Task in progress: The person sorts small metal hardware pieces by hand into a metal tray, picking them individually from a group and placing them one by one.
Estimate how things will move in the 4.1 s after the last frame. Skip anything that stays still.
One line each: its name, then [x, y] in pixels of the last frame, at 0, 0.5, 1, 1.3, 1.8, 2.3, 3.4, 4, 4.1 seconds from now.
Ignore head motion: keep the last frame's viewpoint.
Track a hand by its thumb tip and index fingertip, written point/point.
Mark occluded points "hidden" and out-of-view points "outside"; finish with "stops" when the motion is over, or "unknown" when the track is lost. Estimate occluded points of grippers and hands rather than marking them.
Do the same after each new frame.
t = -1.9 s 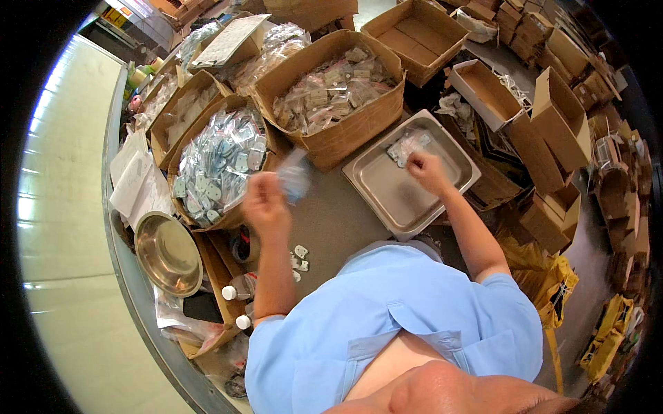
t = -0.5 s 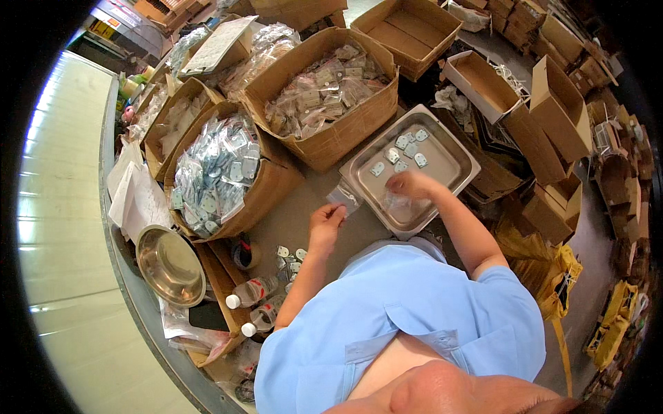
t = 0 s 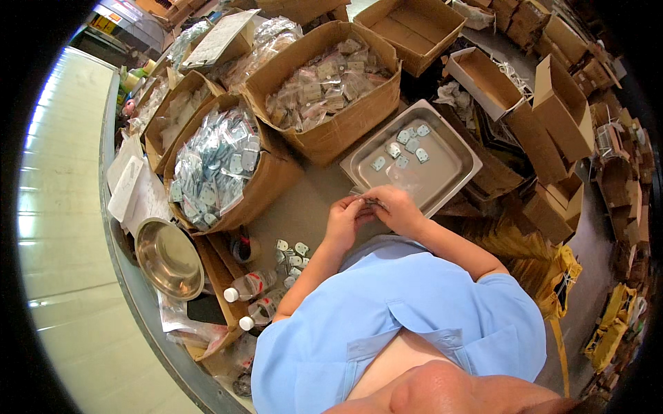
small clear zip bag: [362, 199] [356, 195] [374, 201] [378, 198] [364, 203] [377, 202] [377, 213] [371, 228] [373, 226]
left hand: [360, 198]/[369, 198] [367, 202]/[368, 204] [374, 206]/[371, 207] [375, 201]/[372, 185] [377, 212]/[363, 190] [388, 217]/[381, 188] [381, 224]/[395, 199] [378, 239]/[387, 207] [381, 237]/[388, 209]
right hand: [375, 208]/[367, 197] [376, 204]/[375, 194] [380, 195]/[374, 190] [376, 204]/[371, 195] [418, 161]/[427, 147] [408, 153]/[417, 145] [429, 137]/[423, 124] [447, 160]/[440, 141] [446, 161]/[447, 146]

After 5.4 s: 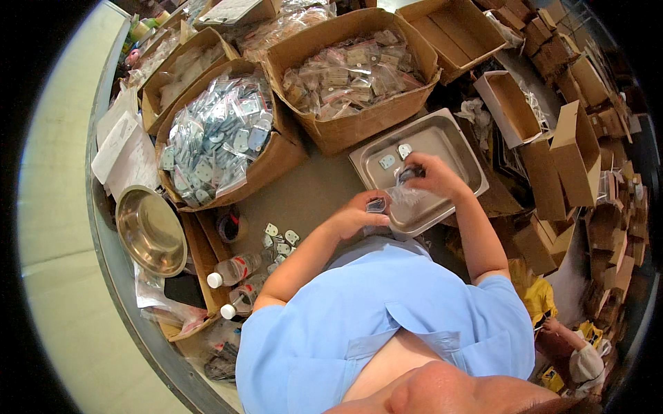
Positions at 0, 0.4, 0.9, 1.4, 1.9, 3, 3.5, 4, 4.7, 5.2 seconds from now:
small clear zip bag: [376, 207] [381, 219] [389, 206] [387, 213] [248, 142] [197, 131] hidden hidden hidden hidden
small clear zip bag: hidden hidden hidden hidden hidden hidden [395, 204] [388, 206] [391, 204] [370, 197]
bunch of empty clear bags: [405, 195] [404, 220] [406, 225] [404, 227] [401, 202] [411, 193] [404, 221] [402, 232] stops
left hand: [388, 222]/[390, 202] [390, 234]/[401, 208] [394, 219]/[398, 204] [385, 201]/[384, 200] [237, 140]/[242, 142] [241, 131]/[237, 128] [391, 204]/[394, 205] [387, 206]/[386, 208] [385, 214]/[381, 216] [374, 212]/[371, 187]
right hand: [409, 184]/[407, 166] [395, 223]/[390, 210] [403, 214]/[405, 210] [395, 209]/[398, 201] [403, 189]/[405, 174] [423, 193]/[421, 188] [400, 201]/[398, 196] [394, 213]/[397, 200] [394, 210]/[393, 204] [377, 199]/[378, 188]

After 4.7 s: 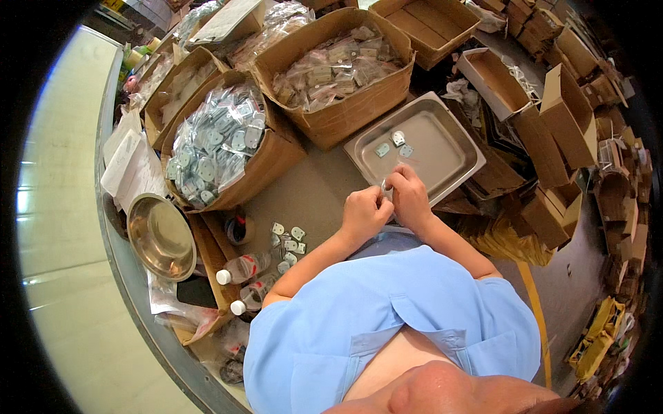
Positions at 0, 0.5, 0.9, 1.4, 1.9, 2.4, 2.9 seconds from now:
small clear zip bag: [386, 186] [367, 184] [356, 192] [360, 191] [371, 190] [375, 199] [356, 223]
bunch of empty clear bags: [401, 212] [401, 212] [406, 177] [403, 174] [405, 179] [401, 185] [415, 174]
left hand: [382, 196]/[378, 199] [373, 199]/[367, 174] [371, 198]/[356, 176] [374, 199]/[358, 175] [384, 205]/[377, 178] [381, 209]/[388, 190] [356, 208]/[357, 189]
right hand: [390, 191]/[388, 186] [374, 185]/[374, 175] [405, 158]/[412, 148] [396, 146]/[406, 130] [401, 155]/[403, 147] [387, 181]/[378, 170] [421, 170]/[418, 157]

